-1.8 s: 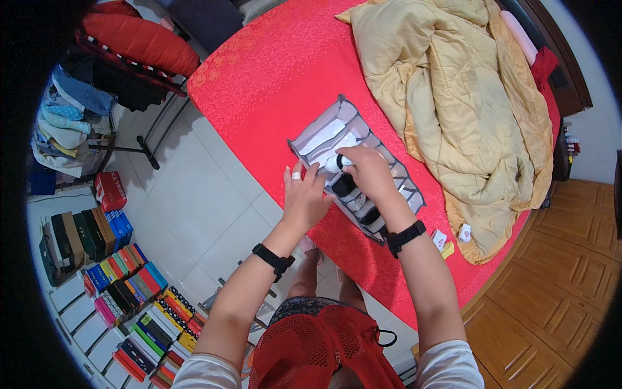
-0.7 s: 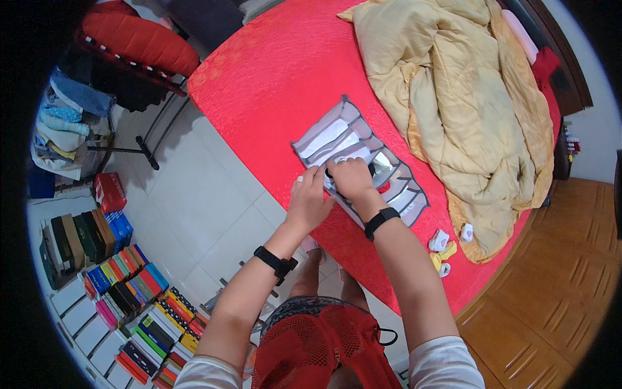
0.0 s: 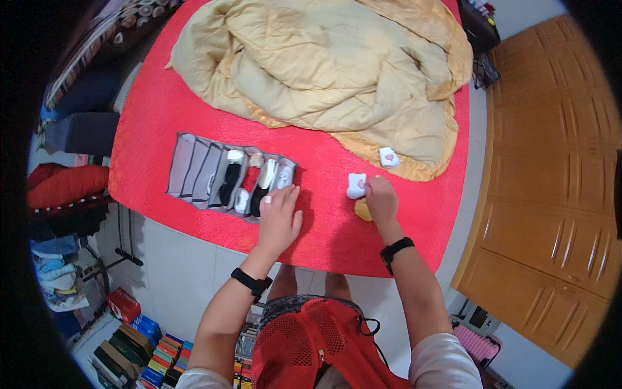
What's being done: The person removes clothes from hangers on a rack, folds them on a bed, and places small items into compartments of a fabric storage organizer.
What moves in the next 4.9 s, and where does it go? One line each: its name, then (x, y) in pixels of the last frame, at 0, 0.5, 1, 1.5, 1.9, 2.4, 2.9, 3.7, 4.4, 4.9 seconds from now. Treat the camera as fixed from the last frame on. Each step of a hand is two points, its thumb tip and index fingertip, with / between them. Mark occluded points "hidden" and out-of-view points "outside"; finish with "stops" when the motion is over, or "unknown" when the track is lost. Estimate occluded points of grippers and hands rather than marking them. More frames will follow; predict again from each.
white and black rolled socks: (370, 213) (381, 211) (384, 216) (321, 175) (217, 160) (214, 168) (224, 168) (221, 163) stops
yellow rolled socks: (363, 209) (363, 209) (369, 212) (303, 214) (230, 221) (210, 222) (210, 222) (193, 177) (203, 183) (205, 184)
left hand: (298, 214)/(297, 189) (357, 225)/(365, 204) (362, 210)/(364, 205) (302, 224)/(301, 204) (236, 231)/(234, 213) (215, 226)/(213, 218) (217, 226)/(208, 220) (194, 184)/(187, 178) (195, 186)/(196, 188) (195, 185)/(196, 186)
right hand: (369, 186)/(369, 186) (376, 215)/(382, 201) (384, 221)/(387, 206) (323, 176)/(324, 158) (232, 157)/(224, 147) (219, 159)/(217, 158) (228, 162)/(229, 161) (218, 188)/(212, 185) (219, 189)/(217, 186) (220, 188)/(218, 186)

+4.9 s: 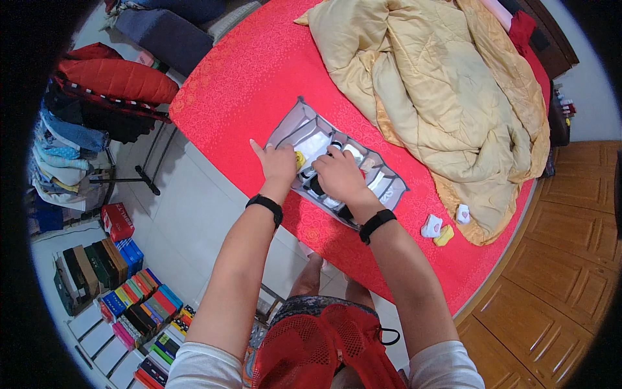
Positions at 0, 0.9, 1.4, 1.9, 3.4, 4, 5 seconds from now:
yellow rolled socks: (443, 235) (443, 235) (443, 235) (435, 231) (307, 145) (308, 146) (321, 134)
white socks with pink heart: (431, 227) (431, 227) (431, 227) (425, 214) (262, 160) (265, 157) (288, 141)
left hand: (287, 154)/(286, 155) (326, 172)/(335, 155) (421, 241)/(433, 227) (422, 223)/(426, 216) (268, 168)/(254, 155) (271, 165)/(258, 152) (282, 145)/(277, 140)
right hand: (322, 173)/(319, 170) (362, 174)/(358, 162) (444, 228)/(453, 219) (426, 234)/(440, 224) (315, 139)/(314, 137) (315, 142)/(315, 138) (302, 161)/(302, 158)

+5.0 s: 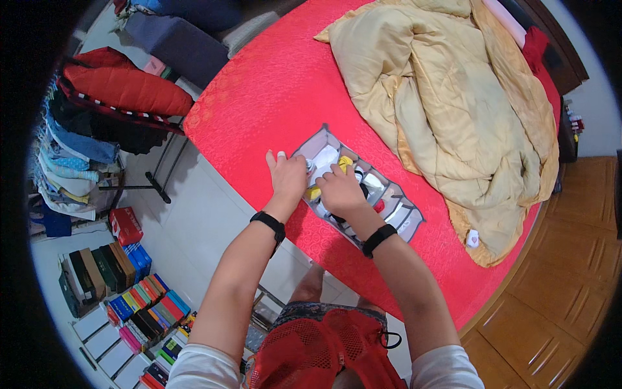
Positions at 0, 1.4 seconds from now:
white socks with pink heart: (472, 238) (474, 223)
left hand: (303, 171)/(299, 166) (353, 211)/(352, 193)
right hand: (324, 190)/(323, 185) (469, 224)/(478, 218)

